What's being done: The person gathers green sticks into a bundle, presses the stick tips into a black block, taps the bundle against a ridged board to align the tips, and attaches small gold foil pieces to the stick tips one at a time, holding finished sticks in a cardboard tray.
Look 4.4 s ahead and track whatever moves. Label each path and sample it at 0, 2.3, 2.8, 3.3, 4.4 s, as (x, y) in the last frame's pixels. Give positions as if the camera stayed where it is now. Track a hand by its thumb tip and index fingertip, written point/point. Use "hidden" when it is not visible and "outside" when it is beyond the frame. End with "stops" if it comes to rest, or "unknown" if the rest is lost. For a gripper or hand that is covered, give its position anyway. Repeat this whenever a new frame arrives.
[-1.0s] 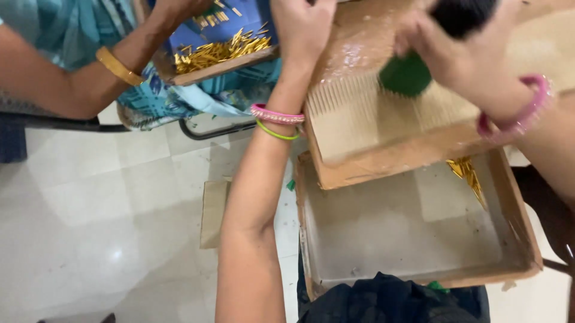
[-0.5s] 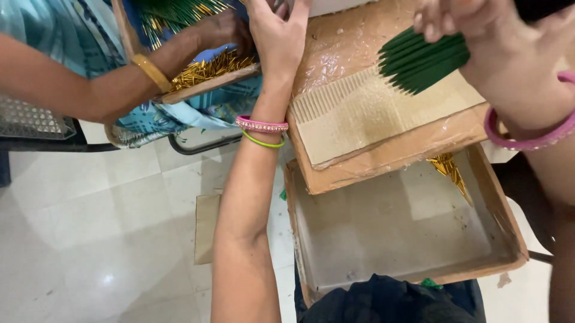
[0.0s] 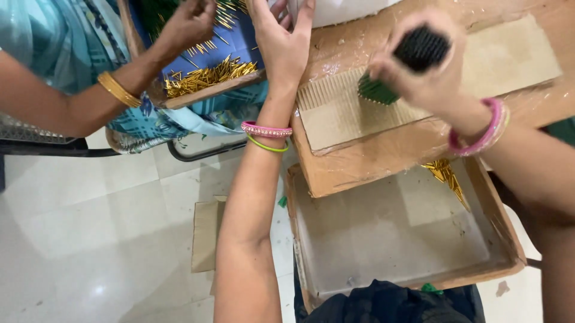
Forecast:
bundle of green sticks: (402, 65) hidden hidden (410, 95) (418, 53)
left hand: (310, 0)/outside (363, 27)/(334, 18) (364, 25)/(333, 9) (362, 27)/(323, 8) (358, 32)/outside

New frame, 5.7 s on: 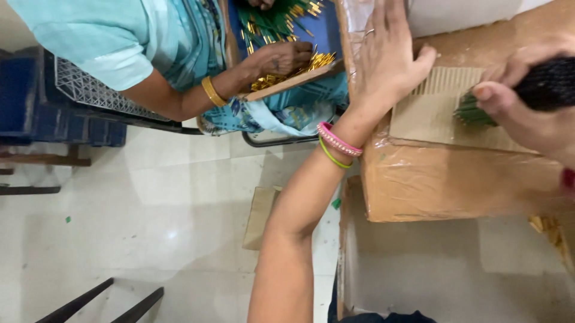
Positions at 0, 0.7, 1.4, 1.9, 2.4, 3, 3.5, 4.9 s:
bundle of green sticks: (517, 94) (513, 88) (500, 63) (534, 58) (523, 79) (534, 75) (503, 86) (423, 230)
left hand: (430, 45)/outside (450, 52)/outside (455, 54)/outside (449, 56)/outside (450, 46)/outside (436, 52)/outside (385, 39)/(364, 2) (443, 240)/(446, 226)
right hand: (481, 88)/(498, 108) (467, 85)/(485, 77) (458, 47)/(471, 53) (489, 48)/(506, 42) (502, 55)/(500, 58) (512, 42)/(508, 46) (458, 78)/(486, 67) (469, 256)/(461, 249)

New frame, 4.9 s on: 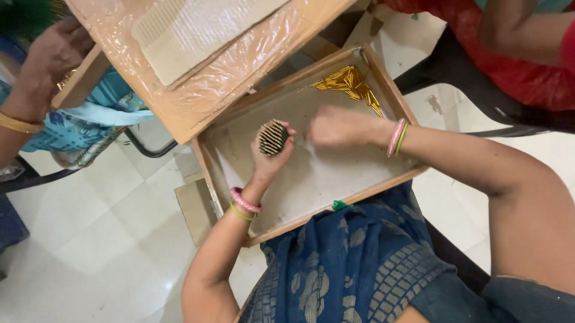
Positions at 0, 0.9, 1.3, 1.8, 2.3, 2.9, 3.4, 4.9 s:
bundle of green sticks: (272, 139) (279, 172) (282, 179) (290, 182) (247, 165) (269, 173) (288, 186) (274, 173)
single green stick: hidden (271, 158) (281, 174) (282, 192) (258, 175) (229, 156) stops
single green stick: hidden hidden hidden hidden hidden (294, 159) (328, 180) (236, 151)
small gold foil piece: hidden hidden (321, 132) (327, 150) (291, 135) (249, 117) stops
small gold foil piece: hidden hidden hidden hidden hidden hidden (348, 146) (236, 122)
left hand: (292, 139)/(287, 126) (298, 185)/(300, 181) (303, 197)/(305, 186) (307, 202)/(311, 192) (263, 179)/(261, 171) (292, 193)/(292, 179) (310, 213)/(313, 195) (289, 190)/(290, 182)
right hand: (320, 142)/(314, 140) (325, 169)/(319, 162) (336, 125)/(325, 126) (334, 144)/(329, 148) (356, 96)/(352, 94) (344, 119)/(335, 116) (352, 139)/(343, 142) (355, 108)/(352, 97)

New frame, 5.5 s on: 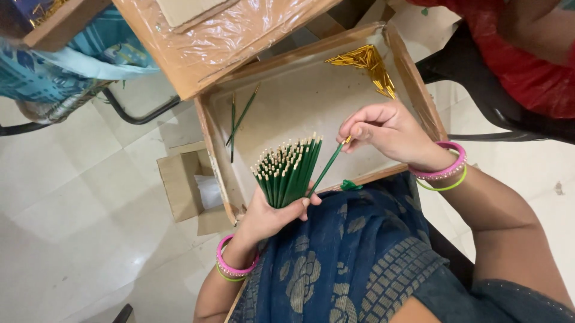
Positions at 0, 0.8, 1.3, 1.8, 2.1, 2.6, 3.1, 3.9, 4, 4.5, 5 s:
bundle of green sticks: (286, 175) (272, 155) (247, 157) (281, 173) (289, 174) (247, 152) (260, 157) (296, 167) (287, 155) (246, 159) (277, 170)
single green stick: (325, 170) hidden hidden (242, 121) (242, 121) hidden hidden hidden hidden hidden hidden
single green stick: hidden hidden hidden hidden hidden hidden (280, 141) (320, 158) hidden hidden hidden
small gold foil piece: (348, 140) (285, 110) hidden hidden hidden hidden hidden hidden hidden hidden hidden
small gold foil piece: hidden hidden hidden (342, 125) (341, 142) hidden hidden hidden hidden hidden hidden
small gold foil piece: hidden hidden hidden hidden hidden hidden hidden (337, 129) (314, 116) hidden hidden
left hand: (305, 199)/(310, 183) (271, 168)/(265, 156) (271, 170)/(272, 165) (304, 194)/(306, 176) (310, 199)/(313, 184) (254, 170)/(247, 162) (280, 172)/(282, 161) (303, 187)/(311, 179) (290, 176)/(295, 166) (266, 176)/(269, 173) (303, 192)/(306, 176)
right hand: (354, 128)/(343, 132) (343, 137)/(330, 129) (372, 88)/(374, 83) (350, 118)/(338, 118) (346, 137)/(338, 138) (370, 82)/(369, 82) (362, 86)/(358, 76) (328, 145)/(326, 148) (320, 143)/(319, 139) (361, 78)/(363, 67) (352, 118)/(340, 120)

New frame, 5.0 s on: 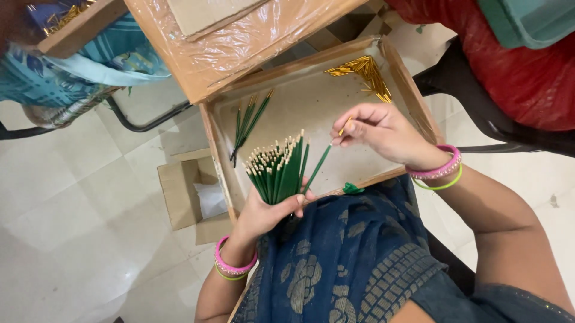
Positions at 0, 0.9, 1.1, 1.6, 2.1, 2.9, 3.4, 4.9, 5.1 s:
bundle of green sticks: (276, 175) (233, 155) (244, 161) (265, 167) (281, 178) (245, 163) (266, 163) (274, 160) (269, 161)
single green stick: hidden hidden hidden (301, 156) (317, 169) hidden hidden hidden hidden
single green stick: hidden hidden hidden hidden hidden (262, 150) (303, 152) hidden hidden
small gold foil piece: hidden hidden hidden (342, 112) (334, 142) hidden hidden hidden hidden
left hand: (301, 197)/(305, 181) (250, 165)/(246, 158) (265, 177)/(266, 167) (292, 186)/(292, 169) (302, 196)/(306, 182) (265, 179)/(266, 175) (291, 183)/(292, 165) (286, 178)/(285, 165) (286, 176)/(285, 161)
right hand: (349, 125)/(338, 127) (362, 92)/(362, 93) (362, 91)/(363, 94) (348, 111)/(338, 108) (337, 143)/(329, 143) (370, 85)/(366, 85) (339, 110)/(330, 105) (368, 93)/(369, 88) (356, 104)/(353, 101)

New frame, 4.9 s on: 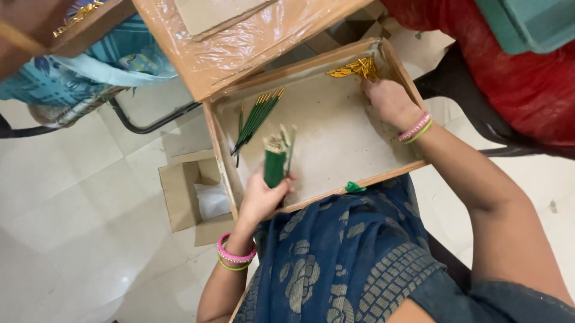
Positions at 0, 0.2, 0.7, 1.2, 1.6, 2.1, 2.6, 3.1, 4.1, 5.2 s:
bundle of green sticks: (275, 161) (269, 163) (276, 180) (285, 190) (288, 182) (248, 156) (271, 162) (273, 178) (251, 166) (277, 172)
single green stick: (290, 153) (290, 149) (317, 170) (329, 183) (322, 171) hidden hidden hidden hidden hidden
single green stick: hidden hidden hidden hidden hidden hidden (271, 148) (285, 110) stops
left hand: (286, 180)/(286, 167) (287, 178)/(286, 164) (300, 200)/(302, 186) (306, 212)/(311, 197) (305, 200)/(309, 188) (257, 170)/(248, 161) (287, 177)/(289, 169) (299, 196)/(300, 178) (268, 182)/(272, 178) (300, 193)/(304, 181)
right hand: (370, 97)/(370, 92) (357, 108)/(355, 105) (347, 147)/(342, 145) (362, 143)/(353, 144) (338, 146)/(336, 148) (369, 76)/(363, 70) (355, 97)/(351, 87) (345, 122)/(334, 122) (366, 81)/(354, 81) (340, 129)/(328, 131)

